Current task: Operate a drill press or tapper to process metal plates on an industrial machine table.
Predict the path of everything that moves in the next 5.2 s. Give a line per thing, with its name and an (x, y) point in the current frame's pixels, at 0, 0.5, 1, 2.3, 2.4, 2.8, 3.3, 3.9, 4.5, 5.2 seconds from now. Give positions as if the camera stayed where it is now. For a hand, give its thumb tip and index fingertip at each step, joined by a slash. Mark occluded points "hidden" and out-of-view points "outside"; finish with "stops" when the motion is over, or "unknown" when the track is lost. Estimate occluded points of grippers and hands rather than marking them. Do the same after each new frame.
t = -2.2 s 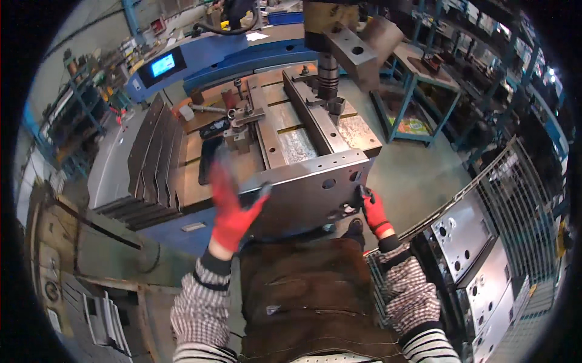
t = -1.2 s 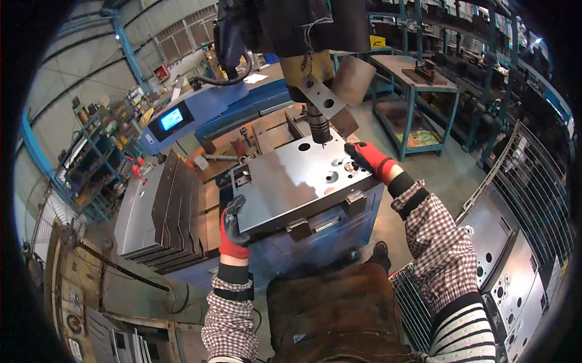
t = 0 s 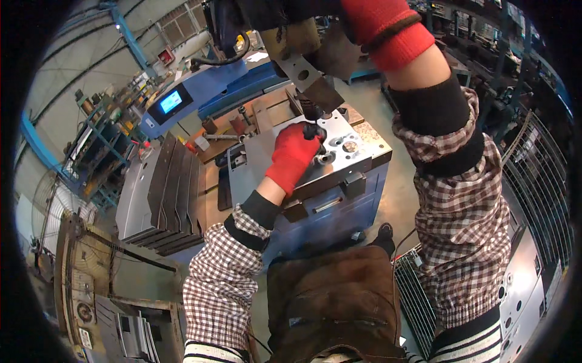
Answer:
tapping arm head with brass-colored housing and chuck: (293, 41) (300, 36) (303, 38) (331, 70) (319, 75) (324, 72) (327, 72) (330, 67) (341, 60) (340, 65)
left hand: (318, 136)/(314, 134) (337, 181)/(321, 143) (346, 182)/(323, 135) unknown
right hand: outside outside outside (354, 15)/outside (343, 30)/outside (347, 28)/outside (355, 14)/outside outside outside outside

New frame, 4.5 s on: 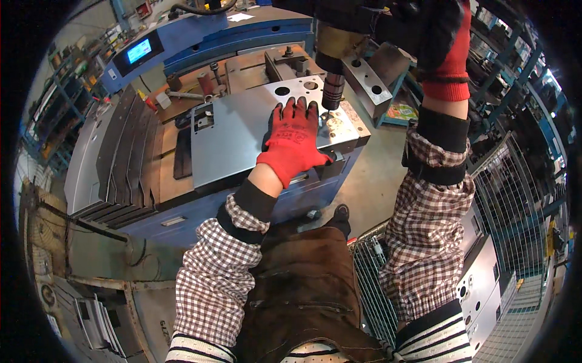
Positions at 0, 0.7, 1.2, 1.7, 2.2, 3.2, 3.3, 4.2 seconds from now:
tapping arm head with brass-colored housing and chuck: (340, 41) (337, 46) (345, 44) (345, 44) (345, 44) (345, 44) (345, 44) (324, 48)
right hand: outside outside (346, 118)/(344, 108) (355, 125)/(346, 110) (353, 128)/(343, 111) (348, 130)/(342, 112) (354, 121)/(349, 105) (396, 7)/outside

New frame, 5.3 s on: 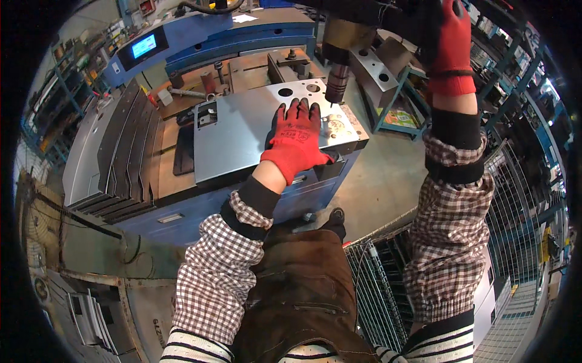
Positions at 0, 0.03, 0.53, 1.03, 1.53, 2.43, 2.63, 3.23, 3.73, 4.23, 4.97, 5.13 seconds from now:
tapping arm head with brass-colored housing and chuck: (347, 34) (349, 33) (347, 32) (347, 32) (347, 32) (329, 35) (333, 39) (340, 60) (353, 66) stops
right hand: outside outside (358, 100)/(359, 90) (337, 115)/(347, 95) (396, 101)/(405, 92) outside outside (431, 27)/outside (458, 35)/outside (445, 37)/outside (468, 18)/outside (468, 23)/outside

